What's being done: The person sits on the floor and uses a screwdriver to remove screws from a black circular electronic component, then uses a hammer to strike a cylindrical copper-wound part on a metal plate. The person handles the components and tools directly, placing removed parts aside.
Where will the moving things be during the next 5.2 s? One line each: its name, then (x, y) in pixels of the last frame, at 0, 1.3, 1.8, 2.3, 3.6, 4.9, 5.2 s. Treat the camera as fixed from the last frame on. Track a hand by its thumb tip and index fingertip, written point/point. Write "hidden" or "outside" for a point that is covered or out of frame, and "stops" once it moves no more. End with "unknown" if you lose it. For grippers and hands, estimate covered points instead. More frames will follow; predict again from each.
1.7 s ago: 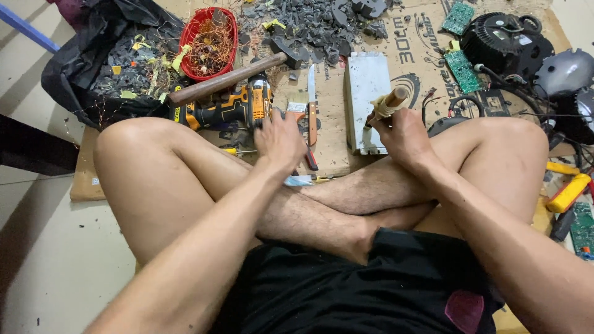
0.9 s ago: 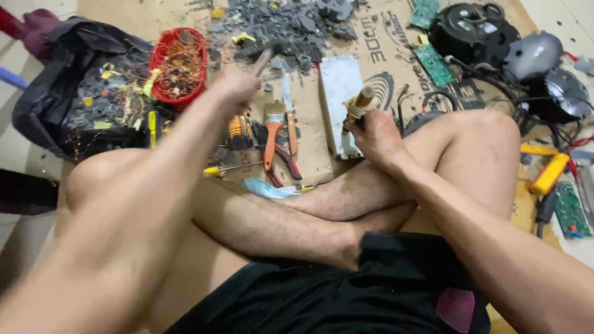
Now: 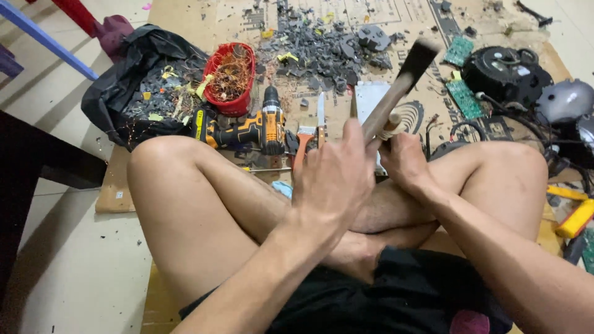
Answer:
hammer with wooden handle: (392, 98) (403, 84) (365, 114) (379, 103) (307, 152) stops
screwdriver with wrapped wooden handle: (389, 128) hidden (383, 128) (386, 134) (370, 146) (333, 155) (340, 171)
small copper-wound transformer: hidden hidden hidden hidden (362, 153) (370, 137) (365, 143)
left hand: (374, 141)/(359, 151) (396, 131)/(373, 138) (358, 153)/(345, 156) (375, 148)/(354, 150) (375, 137)/(363, 141) (341, 148)/(331, 137) (362, 148)/(360, 135)
right hand: (376, 143)/(383, 147) (367, 147)/(377, 141) (373, 141)/(381, 148) (375, 141)/(382, 150) (371, 154)/(371, 147) (375, 139)/(373, 137) (369, 141)/(363, 141)

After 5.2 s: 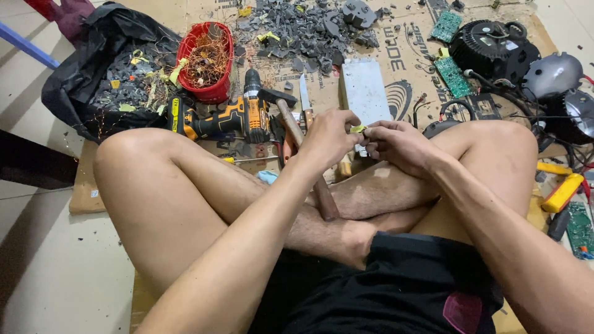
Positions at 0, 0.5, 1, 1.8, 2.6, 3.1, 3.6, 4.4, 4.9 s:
screwdriver with wrapped wooden handle: (343, 166) (343, 166) (343, 166) (343, 166) (343, 166) (343, 166) (343, 166) (345, 150) (342, 150)
small copper-wound transformer: (361, 132) (360, 134) (363, 134) (382, 131) (379, 133) (332, 124) (360, 129) (374, 130) (365, 130)
scrap of yellow tape: (357, 129) (356, 130) (360, 130) (381, 127) (377, 129) (393, 46) (407, 23) stops
left hand: (359, 138)/(357, 125) (364, 141)/(350, 129) (369, 139)/(355, 128) (371, 118)/(361, 119) (310, 106)/(317, 117) (325, 113)/(326, 123) (331, 143)/(329, 140) (349, 156)/(344, 149) (351, 140)/(350, 141)
right hand: (366, 130)/(359, 131) (367, 132)/(361, 135) (369, 134)/(364, 145) (390, 122)/(383, 128) (378, 132)/(377, 132) (364, 90)/(365, 95) (362, 134)/(360, 127) (376, 136)/(375, 128) (367, 137)/(364, 126)

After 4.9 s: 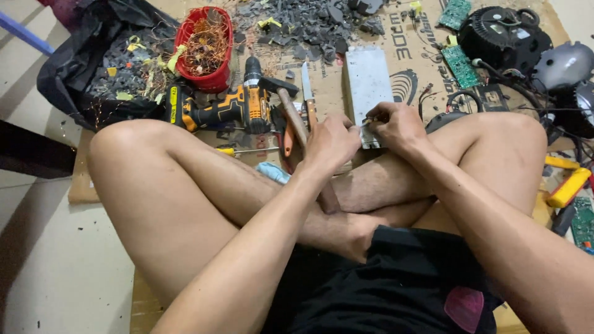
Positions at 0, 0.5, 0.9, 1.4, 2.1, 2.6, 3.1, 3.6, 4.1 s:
screwdriver with wrapped wooden handle: (345, 142) (344, 141) (347, 140) (346, 135) (349, 136) (352, 139) (350, 140) (286, 124) (269, 147)
left hand: (354, 131)/(353, 132) (343, 132)/(347, 130) (349, 137)/(359, 137) (351, 129)/(360, 128) (350, 132)/(359, 128) (358, 138)/(365, 136) (358, 141)/(361, 140) (308, 135)/(307, 115) (323, 143)/(300, 147)
right hand: (371, 128)/(368, 116) (364, 128)/(364, 119) (368, 129)/(367, 120) (372, 128)/(371, 116) (371, 126)/(372, 116) (370, 126)/(371, 118) (369, 120)/(372, 110) (372, 119)/(374, 111) (349, 145)/(339, 142)

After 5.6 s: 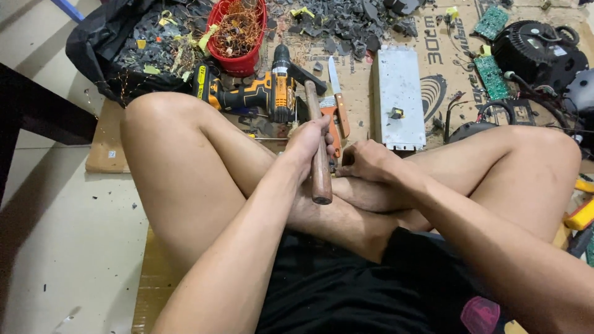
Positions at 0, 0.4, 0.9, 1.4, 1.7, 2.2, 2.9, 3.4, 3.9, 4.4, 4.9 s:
hammer with wooden handle: (316, 133) (309, 120) (277, 107) (278, 104) (290, 111) (334, 147) (332, 146) (332, 149) stops
screwdriver with wrapped wooden handle: hidden hidden (303, 136) (371, 111) (419, 94) (458, 82) (425, 86) (422, 90) (417, 92) (433, 84) (426, 86)
left hand: (325, 115)/(325, 128) (323, 105)/(326, 119) (294, 86)/(297, 101) (294, 83)/(297, 99) (310, 93)/(307, 108) (352, 154)/(343, 156) (347, 156)/(342, 158) (347, 156)/(340, 158) (341, 153)/(339, 158) (351, 159)/(342, 159) (348, 159)/(346, 171)
right hand: (336, 172)/(345, 169) (340, 162)/(347, 164) (320, 146)/(315, 139) (311, 135)/(309, 124) (420, 90)/(416, 97) (439, 86)/(436, 91) (406, 100)/(407, 99) (398, 106)/(403, 101) (398, 105)/(404, 101) (408, 96)/(410, 97) (405, 103)/(406, 97)

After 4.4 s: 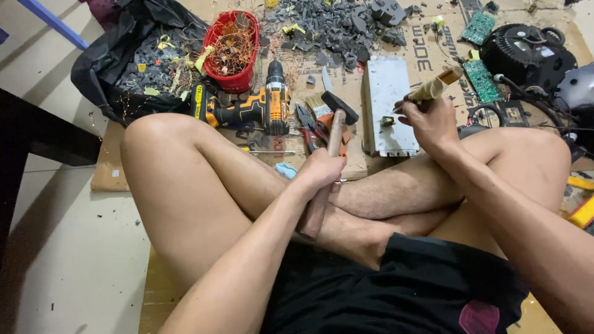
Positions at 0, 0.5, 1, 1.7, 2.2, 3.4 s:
hammer with wooden handle: (329, 162) (330, 164) (330, 163) (327, 170) (358, 107) (391, 107)
screwdriver with wrapped wooden handle: (424, 93) (418, 95) (416, 95) (401, 100) (398, 98) (420, 98)
left hand: (348, 169)/(339, 169) (344, 169)/(343, 181) (348, 171)/(341, 177) (345, 173)/(337, 175) (368, 140)/(356, 137) (378, 148)/(363, 154)
right hand: (400, 105)/(403, 106) (398, 112)/(399, 106) (395, 110)/(400, 106) (387, 116)/(388, 112) (384, 115)/(388, 113) (398, 116)/(408, 115)

